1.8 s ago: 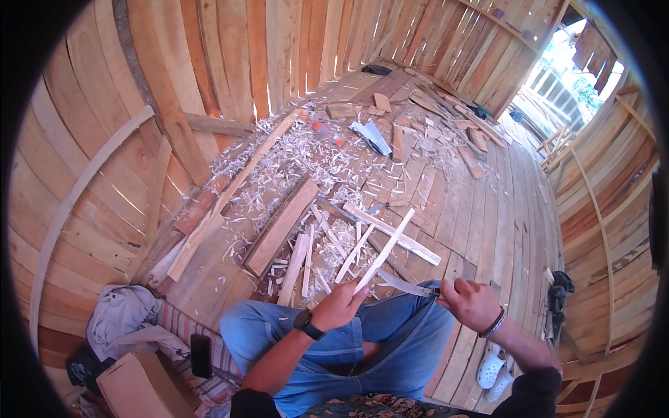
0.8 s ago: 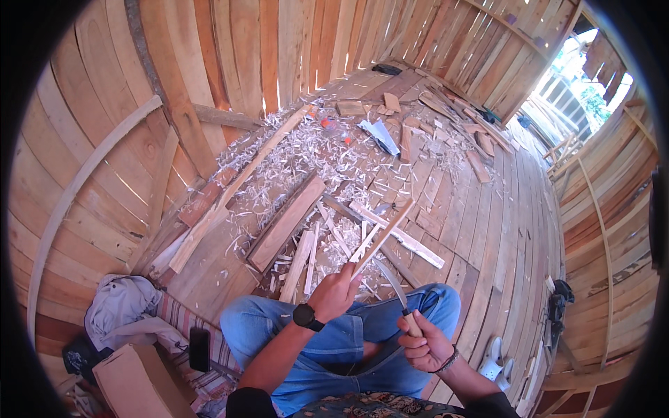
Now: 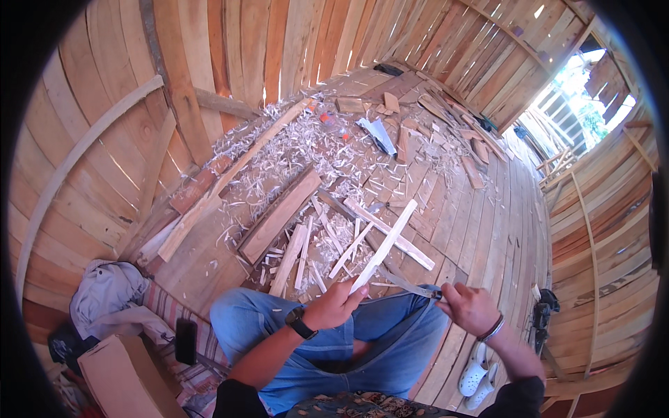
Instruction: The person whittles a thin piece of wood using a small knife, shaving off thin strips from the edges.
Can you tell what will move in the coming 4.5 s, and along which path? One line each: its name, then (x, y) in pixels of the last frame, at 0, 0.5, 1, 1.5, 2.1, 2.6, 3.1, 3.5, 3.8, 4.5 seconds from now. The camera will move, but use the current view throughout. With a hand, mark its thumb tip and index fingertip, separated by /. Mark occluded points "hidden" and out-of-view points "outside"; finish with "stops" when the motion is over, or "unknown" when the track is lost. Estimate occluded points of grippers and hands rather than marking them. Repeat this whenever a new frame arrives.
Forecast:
thin pale wood strip: (384, 250) (372, 241) (375, 240) (378, 250) (372, 240) (396, 251) (379, 249) (370, 244) (361, 232) (348, 239)
curved knife with wooden handle: (424, 292) (410, 292) (398, 300) (419, 289) (409, 282) (419, 300) (431, 287) (416, 277) (406, 278) (407, 260)
left hand: (365, 290)/(364, 293) (359, 281)/(360, 287) (352, 272)/(349, 268) (364, 282)/(360, 288) (360, 276)/(357, 274) (364, 284)/(359, 276) (368, 285)/(368, 289) (363, 277)/(365, 290) (343, 259)/(364, 274) (349, 266)/(361, 266)
right hand: (436, 306)/(448, 296) (414, 311)/(420, 307) (412, 306)/(405, 324) (427, 297)/(435, 289) (412, 302)/(413, 305) (433, 308)/(424, 328) (435, 298)/(442, 288) (426, 297)/(432, 287) (416, 298)/(423, 286) (405, 284)/(400, 285)

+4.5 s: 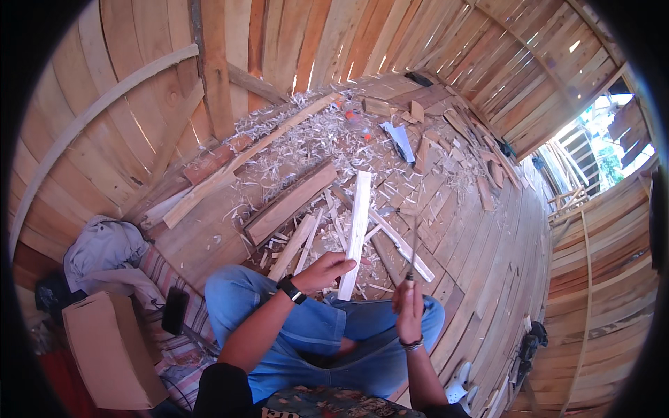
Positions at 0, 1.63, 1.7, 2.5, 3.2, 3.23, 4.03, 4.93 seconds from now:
thin pale wood strip: (358, 235) (346, 229) (344, 229) (359, 252) (358, 259) (357, 258) (332, 256) (330, 256)
curved knife with wooden handle: (412, 266) (355, 282) (358, 283) (334, 317) (397, 251) (395, 253) (357, 263) (358, 260)
left hand: (354, 262)/(365, 265) (346, 252)/(360, 250) (343, 248)/(357, 249) (353, 272)/(358, 277) (358, 277)/(364, 267) (357, 276)/(362, 267) (340, 262)/(324, 208) unknown
right hand: (405, 289)/(400, 289) (355, 306)/(366, 299) (357, 306)/(367, 301) (356, 318)/(368, 302) (366, 273)/(378, 276) (363, 276)/(375, 278) (344, 284)/(349, 279) (345, 282)/(347, 275)

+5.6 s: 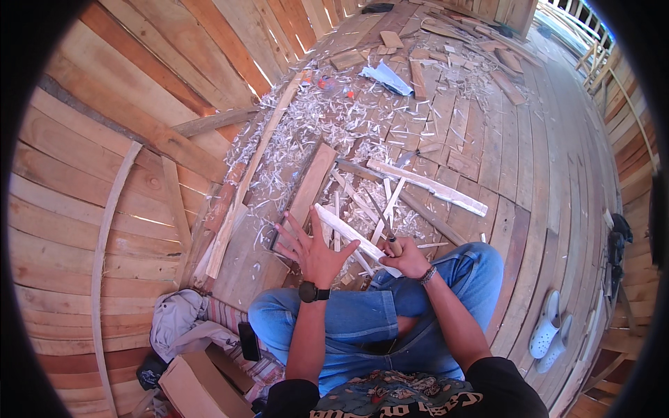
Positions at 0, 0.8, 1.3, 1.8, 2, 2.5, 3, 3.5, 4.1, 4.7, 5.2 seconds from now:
thin pale wood strip: (356, 240) (362, 237) (372, 240) (379, 229) (380, 228) (381, 227) (379, 228) (364, 218) (363, 222) (378, 222) (372, 219)
curved knife with wooden handle: (387, 229) (397, 220) (406, 213) (416, 210) (417, 209) (419, 209) (418, 211) (437, 258) (425, 275) (433, 273) (430, 270)
left hand: (356, 246)/(312, 207) (372, 253)/(333, 211) (389, 266)/(358, 219) (400, 277)/(379, 229) (401, 277)/(380, 229) (402, 278)/(381, 230) (389, 254)/(383, 237) (368, 250)/(371, 235) (363, 263)/(368, 245) (367, 267)/(376, 252) (366, 265)/(363, 252)
right hand: (380, 261)/(380, 250) (381, 251)/(394, 250) (384, 246)/(398, 244) (390, 238)/(404, 236) (391, 237)/(405, 236) (391, 236)/(405, 235) (391, 238)/(405, 238) (439, 279)/(444, 265) (434, 300)/(438, 276) (453, 291)/(456, 269) (435, 296)/(446, 288)

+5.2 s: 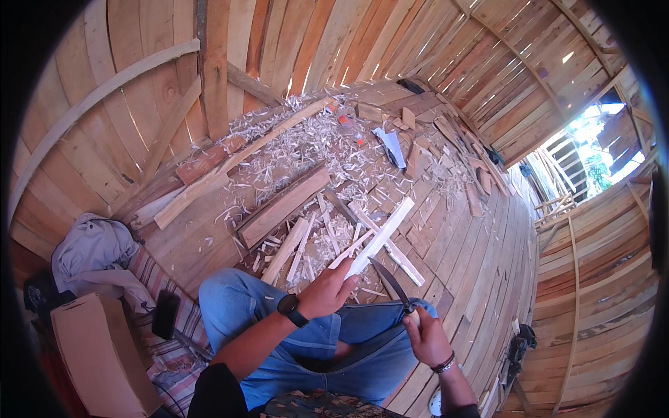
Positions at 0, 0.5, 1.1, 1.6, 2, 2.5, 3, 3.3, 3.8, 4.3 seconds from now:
thin pale wood strip: (376, 243) (376, 235) (382, 255) (372, 243) (379, 243) (381, 264) (374, 250) (370, 236) (403, 262) (368, 228)
curved knife with wooden handle: (403, 299) (373, 306) (413, 298) (396, 295) (383, 302) (410, 301) (392, 300) (376, 298) (399, 301) (402, 283)
left hand: (355, 278)/(354, 267) (345, 273)/(345, 258) (355, 288)/(354, 276) (350, 280)/(346, 268) (343, 277)/(345, 268) (353, 294)/(352, 283) (351, 283)/(348, 272) (344, 274)/(343, 261) (360, 285)/(368, 261) (348, 268)/(347, 259)
right hand: (404, 319)/(410, 317) (378, 320)/(365, 336) (421, 311)/(433, 306) (396, 314)/(404, 310) (391, 315)/(384, 330) (417, 311)/(427, 304) (388, 317)/(390, 322) (379, 310)/(369, 330) (404, 307)/(388, 325) (405, 304)/(417, 300)

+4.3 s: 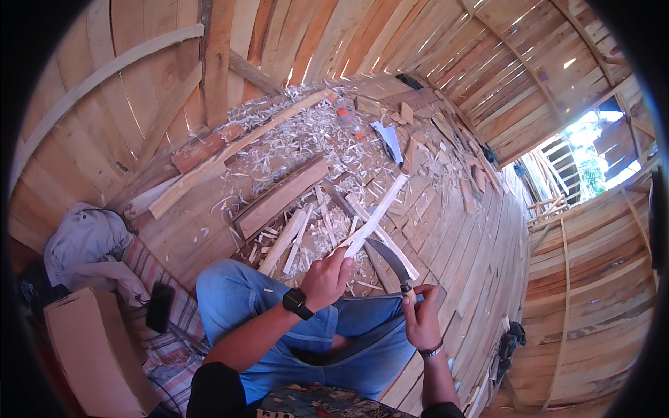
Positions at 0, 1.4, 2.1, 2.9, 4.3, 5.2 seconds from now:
thin pale wood strip: (371, 223) (363, 227) (362, 237) (362, 216) (352, 224) (313, 246)
curved knife with wooden handle: (402, 278) (389, 276) (394, 271) (365, 279) (380, 275) (342, 258)
left hand: (350, 262)/(349, 252) (346, 268)/(339, 259) (342, 267)/(338, 259) (334, 256)/(333, 243) (342, 257)/(340, 255) (306, 263)/(303, 266)
right hand: (404, 299)/(416, 294) (393, 300)/(399, 287) (408, 288)/(409, 273) (361, 297)/(353, 301) (384, 294)/(395, 285) (346, 264)/(349, 265)

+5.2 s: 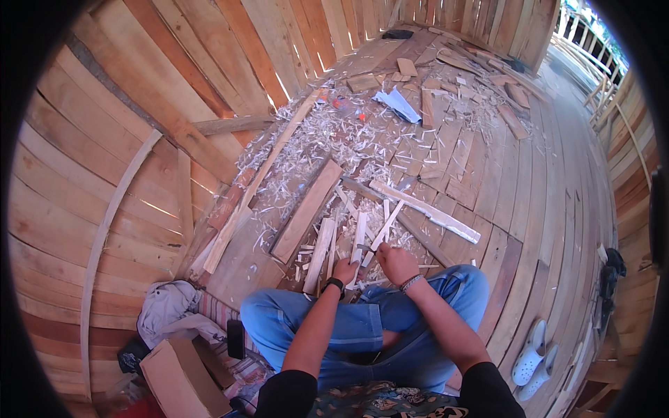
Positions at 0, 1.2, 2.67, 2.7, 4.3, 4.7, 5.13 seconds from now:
thin pale wood strip: (359, 242) (373, 237) (374, 237) (372, 236) (431, 217) (460, 272) (441, 210)
curved knife with wooden handle: (373, 250) (388, 236) (399, 234) (398, 233) (467, 282) (455, 316) (430, 302)
left hand: (356, 261)/(356, 264) (378, 255)/(382, 263) (380, 259)/(376, 261) (379, 259)/(376, 261) (367, 275)/(372, 244) (387, 303)/(384, 271) (397, 244)/(392, 230)
right hand: (378, 255)/(384, 254) (398, 242)/(403, 235) (409, 241)/(413, 235) (409, 238)/(413, 230) (446, 308)/(444, 306) (450, 338)/(436, 333) (444, 319)/(421, 341)

